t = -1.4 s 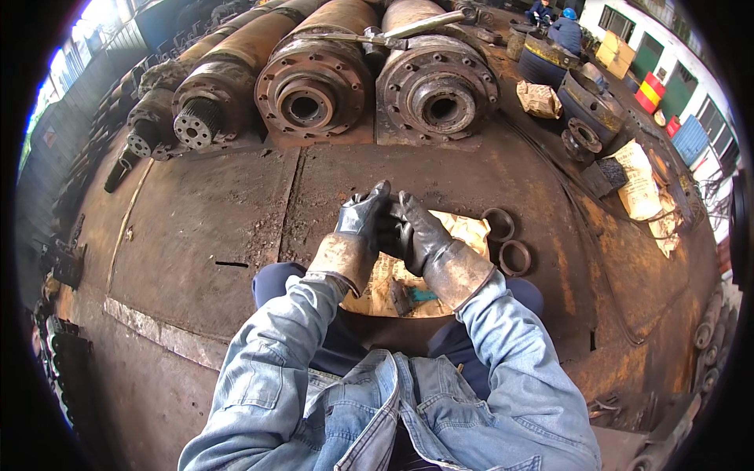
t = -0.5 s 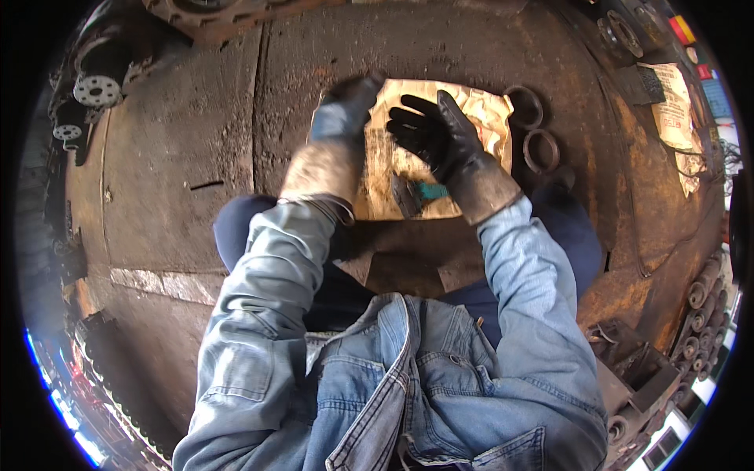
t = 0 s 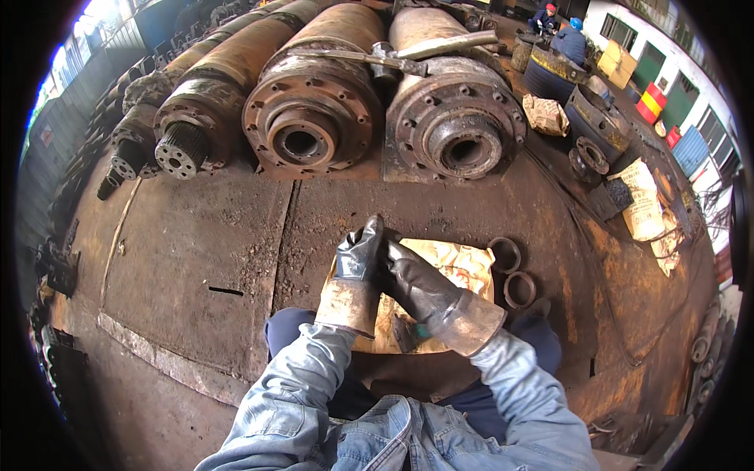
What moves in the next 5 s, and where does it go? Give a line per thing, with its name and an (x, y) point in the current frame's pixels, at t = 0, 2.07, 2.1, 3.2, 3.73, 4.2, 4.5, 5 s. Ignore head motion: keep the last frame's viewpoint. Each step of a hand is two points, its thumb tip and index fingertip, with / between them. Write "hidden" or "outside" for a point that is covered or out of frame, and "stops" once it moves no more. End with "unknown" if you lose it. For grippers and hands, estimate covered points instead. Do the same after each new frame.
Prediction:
cordless impact wrench with teal grip: (417, 332) (426, 334) (434, 331) (545, 278) (557, 283) (555, 282) (552, 277) (518, 285)
left hand: (373, 223)/(384, 232) (362, 204)/(388, 209) (370, 204)/(395, 210) (402, 301)/(398, 292) (405, 290)/(402, 285) (406, 290)/(403, 288) (414, 276)/(412, 276) (470, 238)/(477, 232)
right hand: (395, 260)/(370, 238) (421, 340)/(423, 326) (425, 337)/(427, 322) (548, 289)/(541, 292) (559, 293)/(548, 304) (555, 293)/(543, 296) (545, 289)/(537, 302) (498, 287)/(491, 288)

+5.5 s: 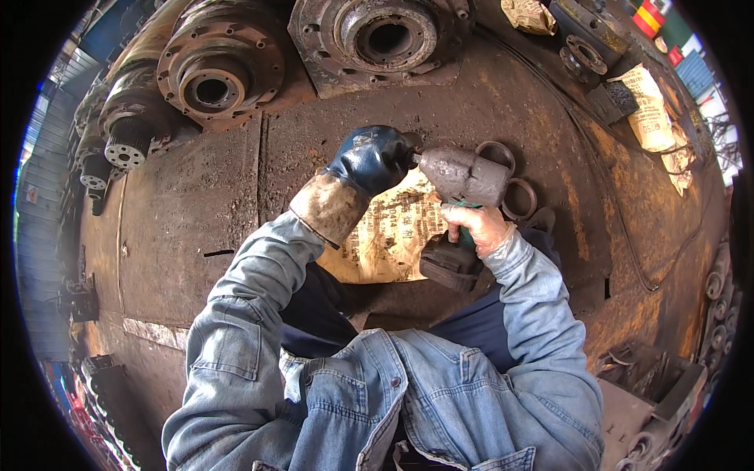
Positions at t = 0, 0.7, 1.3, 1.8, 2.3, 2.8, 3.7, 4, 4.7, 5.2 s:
cordless impact wrench with teal grip: (464, 205) (441, 213) (507, 170) (488, 79) (464, 76) (459, 74) outside (487, 57) (493, 89) (491, 86)
metal socket bit: (409, 158) (430, 114) (459, 55) outside outside outside outside outside outside outside
left hand: (407, 153)/(415, 145) (396, 207)/(402, 195) (354, 126)/(332, 92) (324, 109)/(328, 101) (319, 116)/(329, 110) (297, 126)/(309, 120) (314, 112)/(323, 110) (307, 121)/(317, 120) (319, 119)/(332, 118) (315, 123)/(331, 120)
right hand: (446, 211)/(441, 211) (434, 239)/(416, 205) (480, 170)/(481, 154) (462, 67)/(456, 57) (439, 61)/(430, 49) (422, 64)/(418, 62) (466, 13)/(477, 11) (454, 53)/(453, 62) (463, 76)/(463, 65) (472, 74)/(462, 79)

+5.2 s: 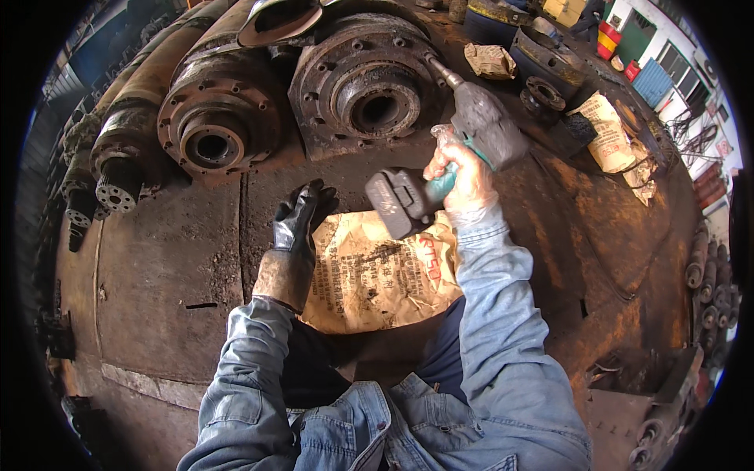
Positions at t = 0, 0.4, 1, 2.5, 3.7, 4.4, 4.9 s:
cordless impact wrench with teal grip: (464, 153) (499, 80) (455, 131) (471, 175) (505, 136) (482, 180) (484, 182)
metal socket bit: (442, 71) (439, 69) (436, 67) (450, 96) (446, 85) (450, 114) (451, 117)
left hand: (306, 188)/(318, 183) (332, 180)/(334, 177) (321, 188)/(324, 185) (331, 188)/(334, 187) (342, 190)/(342, 189) (332, 185)/(339, 184) (339, 184)/(347, 185)
right hand: (448, 144)/(440, 148) (489, 99)/(494, 92) (448, 151)/(460, 117) (456, 166)/(445, 158) (482, 128)/(479, 134) (474, 173)/(457, 164) (476, 174)/(460, 168)

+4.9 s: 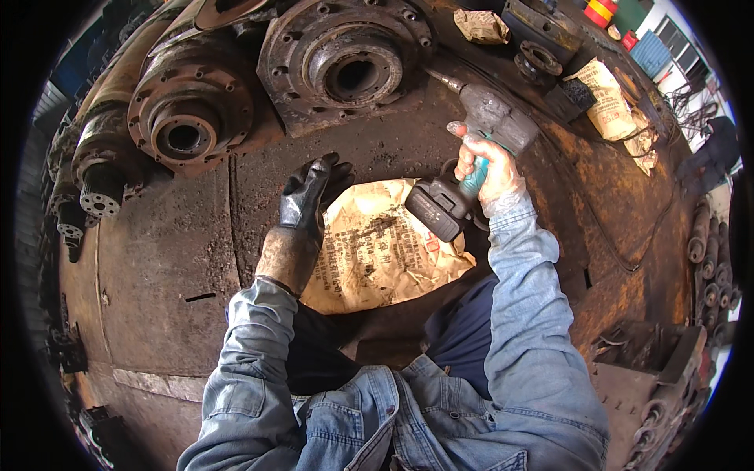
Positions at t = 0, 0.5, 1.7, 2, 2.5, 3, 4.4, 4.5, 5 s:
cordless impact wrench with teal grip: (483, 148) (478, 148) (479, 148) (443, 168) (451, 165) (472, 166) (436, 157) (402, 176) (405, 170)
metal socket bit: (443, 79) (443, 81) (442, 80) (436, 84) (440, 85) (439, 97) (423, 112) (392, 128) (391, 119)
left hand: (321, 159)/(333, 159) (323, 158)/(335, 158) (315, 163)/(328, 160) (313, 161)/(324, 159) (308, 172)/(316, 167) (323, 167)/(326, 168) (323, 167)/(332, 161) (309, 172)/(319, 165) (310, 160)/(325, 154)
right hand: (473, 141)/(456, 134) (463, 139)/(450, 134) (467, 135)/(456, 134) (452, 145)/(444, 143) (449, 147)/(436, 138) (449, 162)/(447, 152) (424, 169)/(433, 145) (402, 181)/(413, 153) (391, 187)/(405, 153)

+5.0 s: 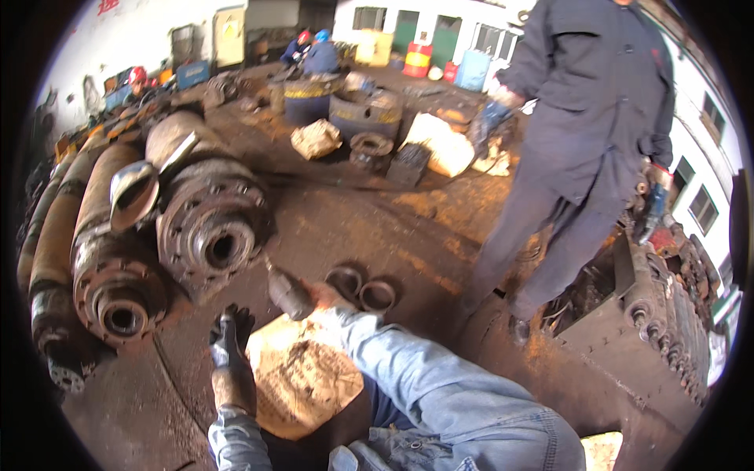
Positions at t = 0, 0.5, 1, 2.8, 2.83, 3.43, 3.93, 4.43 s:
cordless impact wrench with teal grip: (292, 297) (301, 292) (298, 274) (306, 283) (300, 286) (316, 281) (308, 295) (303, 297)
metal socket bit: (267, 263) (274, 253) (272, 243) (277, 247) (274, 249) (283, 246) (265, 262) (269, 261)
right hand: (287, 313)/(288, 284) (304, 300)/(304, 278) (290, 290)/(290, 271) (297, 290)/(296, 284) (296, 291)/(296, 283) (305, 294)/(308, 276) (289, 302)/(279, 275) (303, 293)/(294, 287)

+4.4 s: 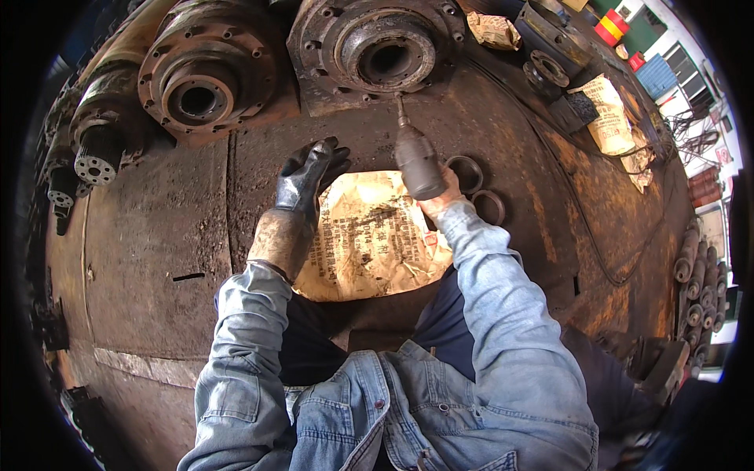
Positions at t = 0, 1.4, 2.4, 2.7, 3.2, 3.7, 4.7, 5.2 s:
cordless impact wrench with teal grip: (421, 167) (427, 176) (381, 160) (400, 163) (434, 177) (415, 171) (392, 175) (395, 173)
metal socket bit: (402, 111) (404, 109) (387, 104) (393, 107) (405, 111) (379, 110) (369, 111) (370, 108)
left hand: (324, 141)/(332, 142) (322, 148)/(326, 150) (313, 151)/(318, 153) (304, 151)/(313, 152) (323, 144)/(328, 145) (313, 142)/(321, 143) (301, 152)/(308, 151) (312, 152)/(315, 151)
right hand: (423, 163)/(415, 151) (409, 164)/(401, 162) (372, 171)/(384, 160) (376, 149)/(376, 150) (422, 163)/(407, 158) (398, 163)/(384, 161) (366, 172)/(372, 147) (377, 171)/(369, 169)

